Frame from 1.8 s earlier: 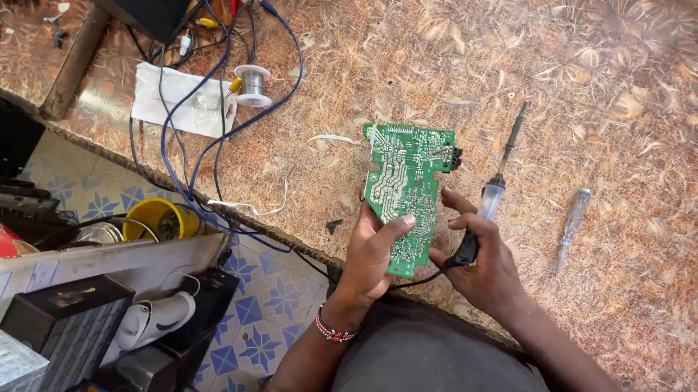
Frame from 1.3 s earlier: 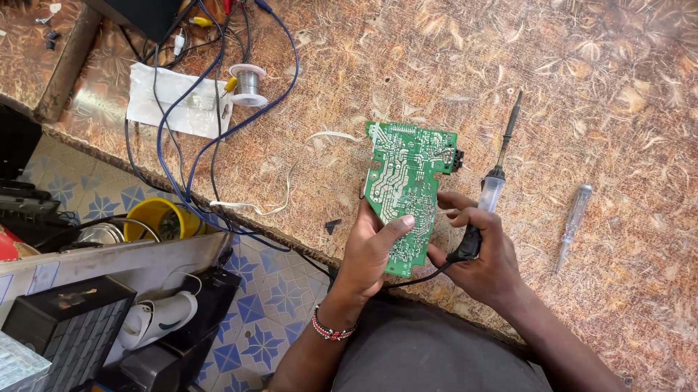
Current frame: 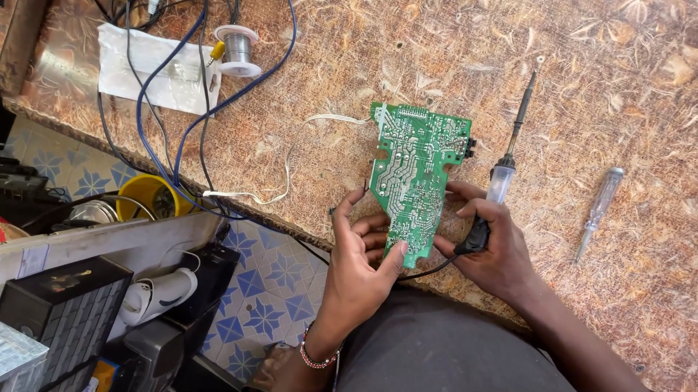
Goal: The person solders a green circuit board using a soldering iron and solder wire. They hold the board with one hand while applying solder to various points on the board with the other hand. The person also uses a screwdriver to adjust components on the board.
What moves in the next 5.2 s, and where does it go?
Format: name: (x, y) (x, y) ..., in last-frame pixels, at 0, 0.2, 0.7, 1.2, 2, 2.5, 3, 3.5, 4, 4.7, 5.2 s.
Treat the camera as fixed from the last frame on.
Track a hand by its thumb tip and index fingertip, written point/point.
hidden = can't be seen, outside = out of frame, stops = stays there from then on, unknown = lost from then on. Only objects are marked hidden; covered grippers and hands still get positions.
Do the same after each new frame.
soldering iron: (505, 166) (512, 173) (665, 218) outside (579, 235) (621, 136) (579, 281) (556, 268) (549, 272) (546, 272) (550, 279)
white spool of solder wire: (237, 51) (237, 51) (237, 51) outside (413, 313) (372, 255) (375, 246) (377, 248) stops
left hand: (407, 245)/(362, 190) (393, 238)/(340, 189) (264, 70)/(194, 27) outside (470, 349)/(440, 300) (409, 227)/(398, 217) (412, 217)/(401, 209) stops
right hand: (433, 242)/(463, 210) (436, 250)/(467, 219) (610, 292)/(624, 265) (672, 300)/(657, 254) (476, 305)/(527, 298) (640, 307)/(613, 231) (647, 317)/(609, 277) (579, 293)/(590, 280) (567, 293)/(577, 288) (566, 295)/(575, 288) (567, 303)/(576, 300)

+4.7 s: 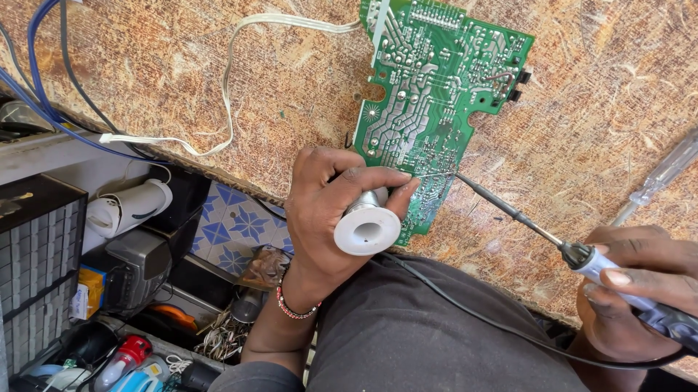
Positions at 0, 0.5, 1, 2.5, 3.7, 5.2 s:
soldering iron: (577, 256) (577, 263) (575, 262) (573, 271) (576, 272) (601, 256)
white spool of solder wire: (368, 224) (368, 225) (368, 224) (374, 230) (379, 232) (380, 234)
right hand: (595, 288)/(610, 282) (593, 295)/(606, 294) (588, 293)/(602, 294) (577, 300)/(597, 298) (594, 312)/(600, 293) (657, 307)/(654, 276)

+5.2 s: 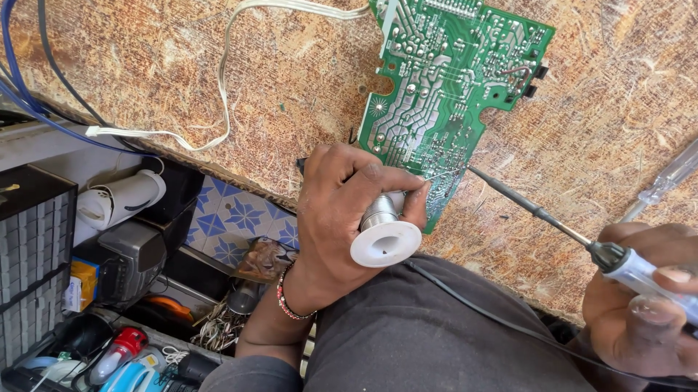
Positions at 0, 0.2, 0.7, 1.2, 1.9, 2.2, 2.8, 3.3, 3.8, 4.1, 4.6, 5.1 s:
right hand: (664, 309)/(663, 278) (662, 310)/(658, 276) (665, 315)/(663, 285) (660, 309)/(657, 279) (656, 310)/(653, 284) (651, 311)/(647, 288) (662, 319)/(657, 287) (659, 313)/(658, 286) (666, 318)/(660, 286) (660, 317)/(654, 285) stops

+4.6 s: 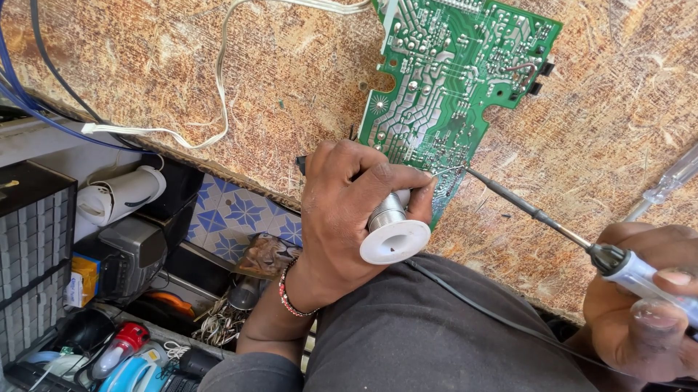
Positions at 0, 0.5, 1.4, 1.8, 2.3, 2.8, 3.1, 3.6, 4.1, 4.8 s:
soldering iron: (607, 258) (610, 258) (610, 258) (610, 259) (629, 268) (621, 263) (622, 262) (622, 264) (635, 263) (617, 258)
white spool of solder wire: (393, 232) (393, 232) (391, 234) (390, 234) (389, 234) (396, 239) (399, 240) (398, 242) (391, 238) (403, 214)
left hand: (428, 183)/(424, 179) (427, 181)/(425, 179) (425, 182)/(423, 180) (425, 182)/(420, 180) (425, 182)/(420, 181) (430, 187)/(428, 185) (429, 191)/(431, 185) (429, 190)/(431, 187) (444, 192)/(422, 187) (448, 188)/(429, 186)
right hand: (662, 312)/(662, 280) (662, 311)/(659, 279) (662, 312)/(660, 279) (664, 313)/(658, 279) (669, 324)/(668, 293) (671, 318)/(666, 287) (672, 319)/(666, 283) (673, 321)/(664, 288) (675, 321)/(682, 287) (664, 314)/(664, 284)

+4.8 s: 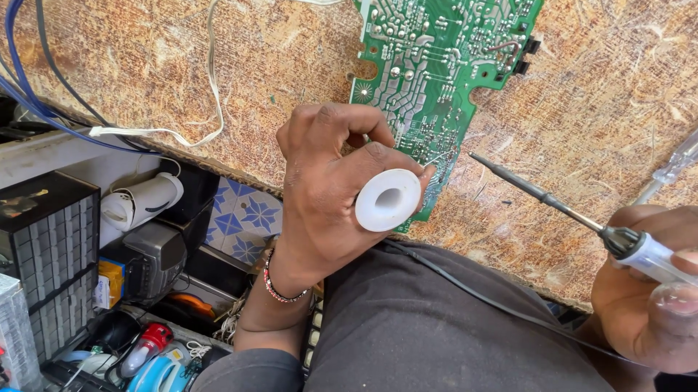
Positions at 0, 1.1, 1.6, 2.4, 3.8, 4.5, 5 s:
soldering iron: (621, 242) (607, 236) (604, 238) (609, 239) stops
white spool of solder wire: (388, 200) (390, 201) (389, 201) (386, 203) (294, 169) stops
left hand: (431, 172)/(413, 172) (430, 176)/(413, 175) (432, 175)/(412, 176) (430, 176)/(410, 178) (355, 138)/(327, 137) stops
right hand: (673, 298)/(670, 267) (666, 286)/(659, 254) (665, 288)/(659, 255) (665, 289)/(658, 257) (667, 291)/(659, 256) stops

